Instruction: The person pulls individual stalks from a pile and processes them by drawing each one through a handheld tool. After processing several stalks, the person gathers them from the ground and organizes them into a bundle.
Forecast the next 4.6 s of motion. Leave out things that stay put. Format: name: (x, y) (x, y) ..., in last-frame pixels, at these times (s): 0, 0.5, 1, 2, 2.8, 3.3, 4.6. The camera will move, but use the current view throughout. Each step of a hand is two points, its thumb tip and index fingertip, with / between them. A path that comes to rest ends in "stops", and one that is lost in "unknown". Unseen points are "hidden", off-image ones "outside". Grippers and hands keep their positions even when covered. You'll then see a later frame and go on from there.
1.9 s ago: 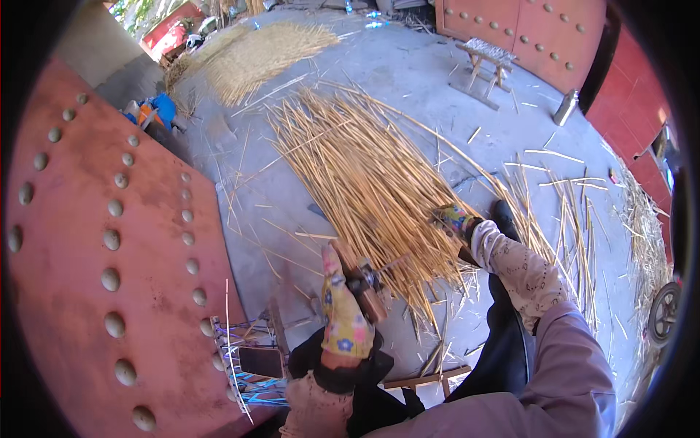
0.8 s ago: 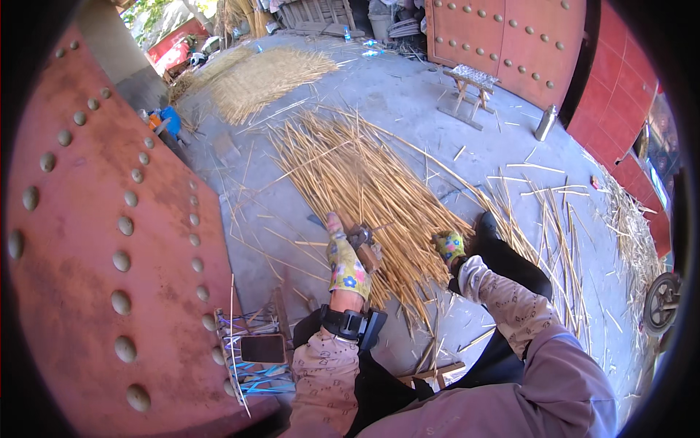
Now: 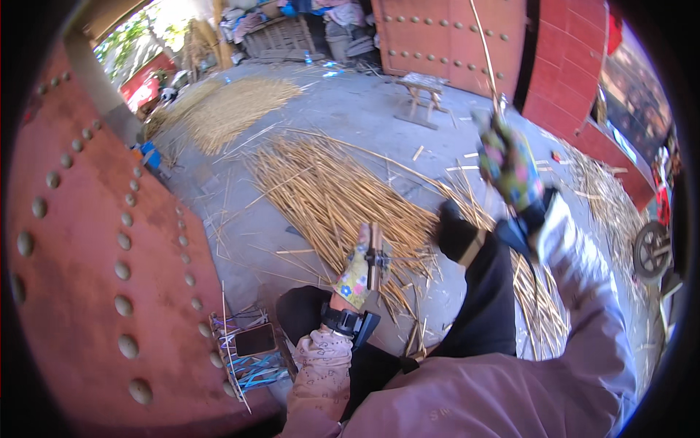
wooden stalk-splitting tool with metal pin: (375, 257) (405, 307) (411, 303) (376, 242) (322, 224) (235, 242) (282, 250)
long dry stalk: (489, 66) (441, 111) (436, 124) (303, 148) (268, 198) hidden hidden
left hand: (357, 228)/(379, 244) (406, 295)/(407, 268) (409, 271)/(417, 291) (345, 222)/(370, 234) (283, 223)/(309, 219) (206, 243)/(222, 240) (254, 240)/(283, 239)
right hand: (497, 125)/(483, 132) (444, 135)/(429, 144) (438, 150)/(429, 161) (410, 276)/(400, 278) (407, 262)/(399, 266) (559, 244)/(556, 245) (411, 262)/(408, 259)

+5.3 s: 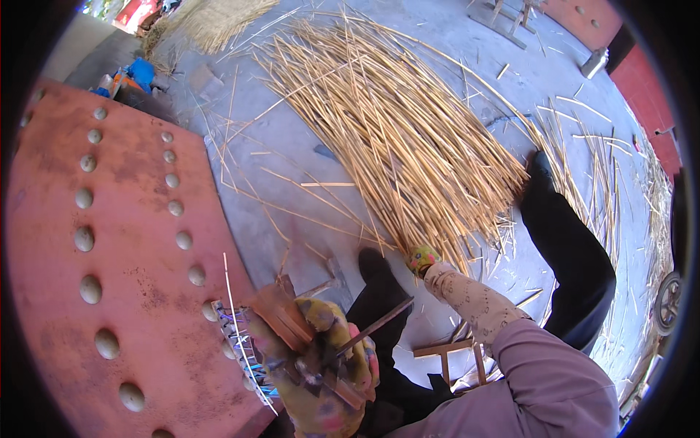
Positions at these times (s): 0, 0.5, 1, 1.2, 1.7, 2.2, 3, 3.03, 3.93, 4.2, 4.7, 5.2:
wooden stalk-splitting tool with metal pin: (314, 356) (314, 333) (351, 293) (370, 262) (371, 273) (317, 323) (380, 299) (386, 294) (503, 414) (510, 417) (511, 397) (501, 401)
long thin dry stalk: hidden hidden (413, 25) (512, 41) hidden hidden hidden hidden hidden hidden hidden hidden
long dry stalk: hidden hidden hidden hidden hidden hidden hidden hidden (660, 201) (659, 212) (638, 214) (620, 182)
left hand: (253, 339)/(313, 317) (251, 316)/(305, 297) (291, 279)/(354, 257) (314, 245)/(362, 230) (305, 282)/(359, 267) (258, 311)/(312, 298) (316, 287)/(367, 267) (320, 283)/(373, 261) (526, 401)/(526, 376) (529, 398)/(520, 396) (524, 366)/(520, 380) (516, 382)/(512, 374)
right hand: (409, 248)/(408, 250) (421, 237)/(416, 241) (506, 186)/(500, 186) (591, 178)/(588, 175) (640, 287)/(640, 288) (414, 189)/(409, 183) (460, 221)/(457, 216) (464, 223)/(461, 218) (641, 218)/(630, 237) (634, 244)/(616, 267) (618, 240)/(601, 262) (600, 206)/(596, 215)

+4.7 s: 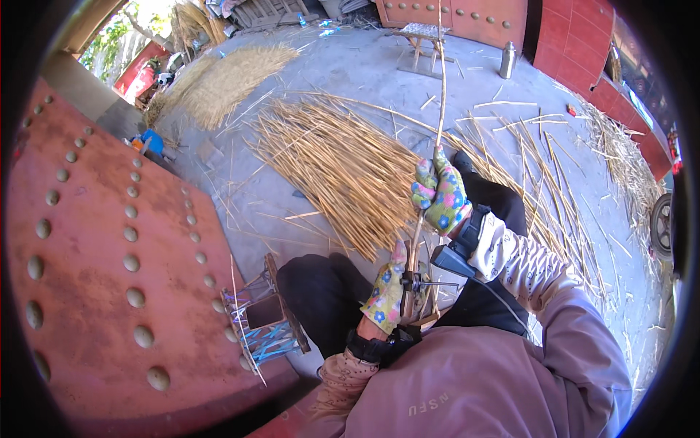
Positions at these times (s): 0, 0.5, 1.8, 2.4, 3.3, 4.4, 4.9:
wooden stalk-splitting tool with metal pin: (412, 281) (419, 300) (400, 243) (321, 184) (227, 212) (287, 220) (276, 233)
long dry stalk: (441, 126) (455, 124) (379, 132) (366, 175) (345, 240) hidden hidden
left hand: (397, 243)/(416, 268) (409, 267)/(421, 278) (380, 209)/(401, 232) (288, 180)/(319, 177) (196, 218)/(211, 204) (265, 214)/(287, 211) (257, 227)/(282, 222)
right hand: (440, 150)/(427, 166) (450, 148)/(445, 154) (405, 186)/(381, 184) (429, 267)/(409, 259) (523, 273)/(511, 270) (355, 219)/(350, 216) (379, 239)/(376, 230)

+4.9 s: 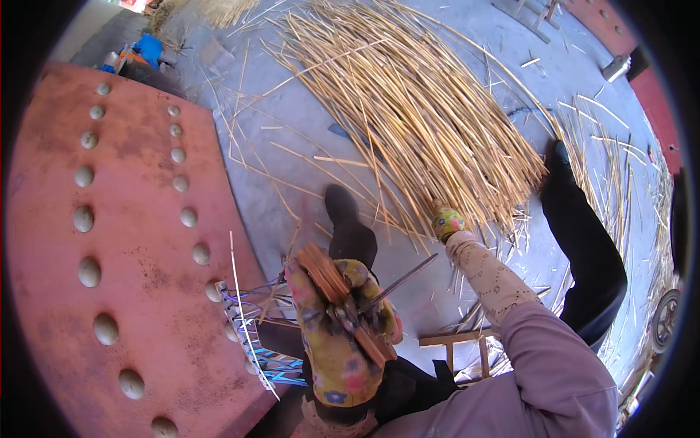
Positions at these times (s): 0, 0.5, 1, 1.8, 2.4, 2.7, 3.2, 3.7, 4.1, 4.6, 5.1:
wooden stalk-splitting tool with metal pin: (346, 309) (389, 283) (491, 348) (508, 407) (520, 416) (517, 414) (520, 419) (508, 408) (525, 381) (506, 288) (395, 260)
long dry stalk: hidden hidden (524, 116) (673, 218) (672, 217) (652, 211) (644, 244) (635, 234) (617, 275) (434, 141) (401, 291)
left hand: (300, 285)/(357, 276) (335, 255)/(384, 251) (493, 322)/(497, 325) (519, 406)/(525, 368) (542, 406)/(537, 391) (529, 411)/(539, 371) (545, 403)/(525, 403) (526, 387)/(516, 392) (543, 352)/(531, 367) (478, 287)/(498, 287) (302, 270)/(351, 240)
right hand: (438, 217)/(436, 202) (476, 215)/(470, 202) (504, 275)/(483, 262) (666, 223)/(658, 226) (666, 225)/(661, 216) (648, 218)/(638, 213) (635, 252)/(625, 258) (633, 236)/(618, 242) (629, 281)/(597, 273) (505, 323)/(494, 317) (533, 360)/(515, 344)

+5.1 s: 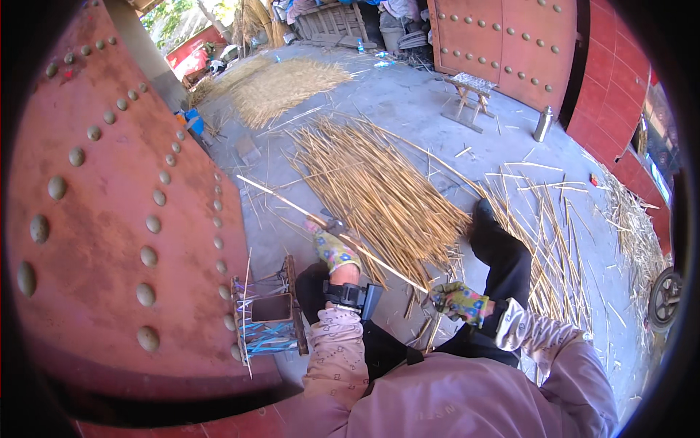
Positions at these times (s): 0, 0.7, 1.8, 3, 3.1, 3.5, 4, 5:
wooden stalk-splitting tool with metal pin: (337, 229) (337, 227) (368, 236) (349, 240) (332, 239) (319, 241) (322, 243) (430, 247)
left hand: (296, 224)/(318, 220) (313, 215)/(330, 219) (354, 217)/(368, 226) (329, 224)/(349, 231) (314, 226)/(334, 230) (300, 229)/(323, 231) (299, 232)/(322, 235) (429, 208)/(448, 218)
right hand: (450, 304)/(431, 296) (577, 267)/(578, 260) (438, 238)/(436, 238) (413, 257)/(412, 251) (407, 264)/(405, 257) (371, 294)/(367, 288) (389, 266)/(388, 265) (421, 299)/(417, 298)

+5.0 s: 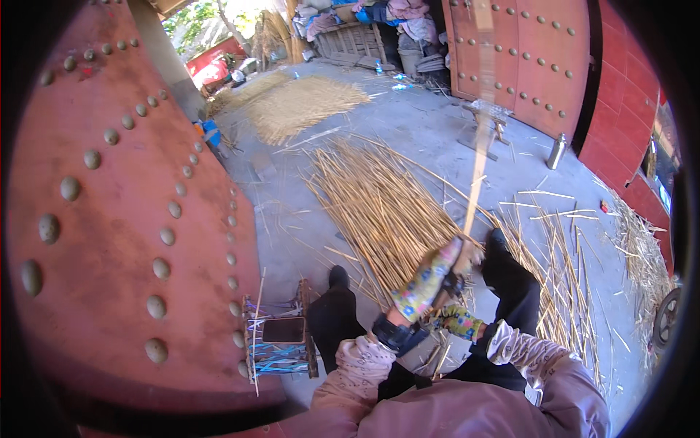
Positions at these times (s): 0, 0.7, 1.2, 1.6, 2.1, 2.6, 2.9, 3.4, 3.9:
wooden stalk-splitting tool with metal pin: (452, 281) (413, 273) (391, 280) (406, 313) (433, 326) (401, 254) (368, 236) (381, 236) (330, 246)
long dry stalk: (479, 170) (425, 262) (584, 136) (494, 180) (499, 195) (368, 181) (341, 214) (348, 217) (364, 264)
left hand: (453, 245)/(470, 255) (404, 278)/(412, 265) (371, 252)/(396, 254) (399, 281)/(412, 301) (438, 283)/(441, 309) (378, 231)/(399, 250) (347, 232)/(369, 240) (361, 235)/(379, 239) (304, 264)/(320, 259)
right hand: (436, 328)/(432, 326) (523, 270)/(521, 260) (581, 156)/(573, 154) (521, 123)/(501, 121) (515, 154)/(506, 163) (425, 288)/(417, 288) (446, 328)/(436, 330) (451, 286)/(434, 287) (486, 315)/(471, 319)

